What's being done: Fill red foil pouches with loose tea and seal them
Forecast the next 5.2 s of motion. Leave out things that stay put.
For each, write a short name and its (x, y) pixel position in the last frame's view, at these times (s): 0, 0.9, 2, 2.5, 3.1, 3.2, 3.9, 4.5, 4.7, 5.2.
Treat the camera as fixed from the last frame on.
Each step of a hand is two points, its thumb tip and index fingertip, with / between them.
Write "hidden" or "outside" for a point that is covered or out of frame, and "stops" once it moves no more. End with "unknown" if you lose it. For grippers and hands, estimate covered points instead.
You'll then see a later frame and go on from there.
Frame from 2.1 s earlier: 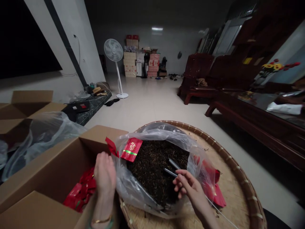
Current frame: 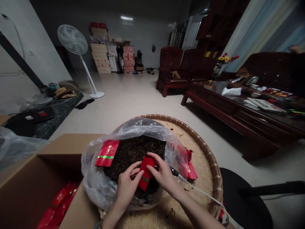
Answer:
red foil pouch with green stripe: (145, 172) (138, 177) (133, 164) (124, 164) (120, 162) (120, 162) (118, 162) (121, 162) (126, 162) (135, 160)
handful of loose tea leaves: hidden hidden hidden hidden hidden hidden (138, 156) (144, 151) (143, 150) (148, 148)
left hand: (143, 171)/(142, 162) (138, 176)/(139, 170) (133, 168)/(134, 157) (124, 166)/(121, 157) (122, 164)/(119, 156) (122, 163)/(119, 156) (121, 164)/(116, 157) (123, 164)/(120, 157) (126, 164)/(124, 155) (135, 163)/(135, 152)
right hand: (148, 165)/(146, 154) (145, 177)/(142, 177) (131, 164)/(132, 173) (151, 164)/(147, 168) (134, 173)/(129, 158) (135, 171)/(129, 160) (138, 153)/(137, 147) (145, 141)/(143, 145) (143, 142)/(142, 142) (149, 139)/(142, 141)

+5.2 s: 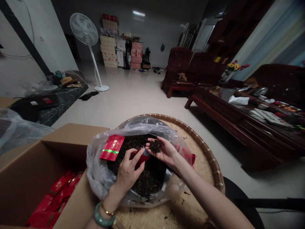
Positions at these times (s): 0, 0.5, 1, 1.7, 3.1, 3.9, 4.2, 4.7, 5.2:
red foil pouch with green stripe: (142, 158) (140, 159) (138, 161) (137, 163) (140, 161) (144, 162) (142, 162) (143, 159) (143, 159)
handful of loose tea leaves: (155, 147) (154, 146) (148, 147) (143, 151) hidden hidden hidden hidden hidden
left hand: (141, 160)/(143, 149) (140, 154)/(144, 151) (140, 155)/(142, 157) (139, 156)/(139, 156) (139, 155)/(141, 155) (142, 158)/(145, 158) (142, 161)/(141, 160) (142, 161)/(144, 154) (142, 161)/(144, 154)
right hand: (156, 138)/(150, 139) (157, 142)/(150, 137) (151, 141)/(147, 136) (144, 156)/(138, 146) (148, 156)/(137, 147) (148, 154)/(141, 144) (143, 165)/(144, 162) (148, 160)/(143, 160) (145, 154)/(144, 159)

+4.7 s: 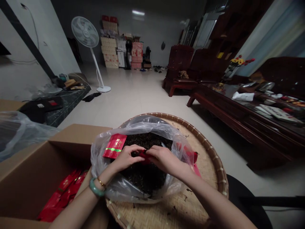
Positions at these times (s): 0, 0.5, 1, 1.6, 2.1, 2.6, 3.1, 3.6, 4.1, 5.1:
red foil pouch with green stripe: (144, 156) (144, 156) (144, 157) (142, 156) (148, 164) (154, 168) (151, 167) (146, 166) (149, 168) (152, 164)
black corded heat sealer: hidden hidden hidden hidden hidden (169, 151) (168, 156) (172, 154) (170, 159) (171, 156)
left hand: (144, 159)/(146, 151) (144, 159)/(146, 152) (144, 158)/(145, 152) (145, 157)/(147, 153) (151, 153)/(146, 153) (157, 157)/(154, 153) (158, 161)/(157, 157) (155, 163)/(154, 158) (158, 166)/(156, 164) (159, 167)/(156, 165)
right hand: (149, 158)/(145, 158) (147, 151)/(145, 156) (148, 152)/(146, 155) (145, 159)/(144, 160) (154, 154)/(153, 155) (156, 154)/(158, 162) (163, 158)/(164, 147) (168, 157)/(166, 146) (166, 163)/(159, 156) (165, 158)/(160, 149)

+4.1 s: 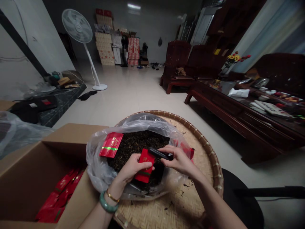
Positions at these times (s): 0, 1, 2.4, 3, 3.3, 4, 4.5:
red foil pouch with green stripe: (145, 165) (148, 162) (145, 157) (146, 165) (146, 165) hidden hidden
black corded heat sealer: (165, 156) (167, 153) (169, 151) (162, 154) (162, 154) (160, 153) (166, 149)
left hand: (154, 164)/(152, 162) (155, 164)/(153, 162) (151, 158)/(150, 154) (149, 152)/(150, 154) (140, 147)/(148, 149) (118, 143)/(117, 141) (117, 143)/(117, 142)
right hand: (162, 160)/(155, 153) (161, 155)/(156, 147) (164, 155)/(162, 145) (150, 152)/(151, 158) (150, 157)/(154, 159) (152, 151)/(151, 145) (164, 153)/(165, 139)

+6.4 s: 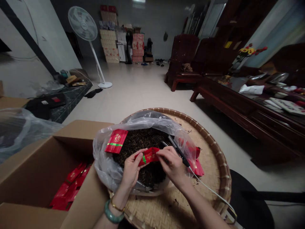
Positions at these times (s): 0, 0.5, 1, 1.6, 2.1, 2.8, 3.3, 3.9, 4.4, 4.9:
red foil pouch with green stripe: (148, 157) (152, 157) (149, 160) (148, 160) (137, 153) (130, 153) (131, 154) (134, 152) (134, 152) (145, 153)
handful of loose tea leaves: hidden hidden hidden hidden hidden hidden (148, 143) (152, 147) (154, 144) (157, 136)
left hand: (143, 153)/(144, 150) (143, 155)/(145, 153) (141, 157)/(146, 153) (145, 164)/(148, 153) (138, 157)/(136, 147) (133, 156)/(127, 146) (133, 155)/(131, 144) (129, 152)/(134, 144) (130, 150)/(133, 147) (148, 151)/(147, 152)
right hand: (160, 155)/(154, 155) (155, 158)/(153, 156) (157, 155)/(148, 160) (152, 152)/(141, 158) (158, 138)/(151, 140) (139, 154)/(137, 146) (146, 144)/(145, 138) (151, 140)/(151, 139) (156, 137)/(154, 136) (159, 128)/(157, 127)

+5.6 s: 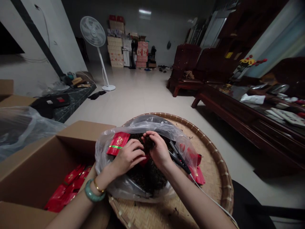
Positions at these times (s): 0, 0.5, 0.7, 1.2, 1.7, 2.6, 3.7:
handful of loose tea leaves: (148, 143) (143, 148) hidden hidden hidden hidden hidden
right hand: (150, 136)/(148, 134) (148, 148)/(140, 142) (150, 150)/(140, 145) (148, 155)/(142, 151) (148, 154)/(147, 156) (145, 159)/(140, 161) (152, 154)/(154, 158)

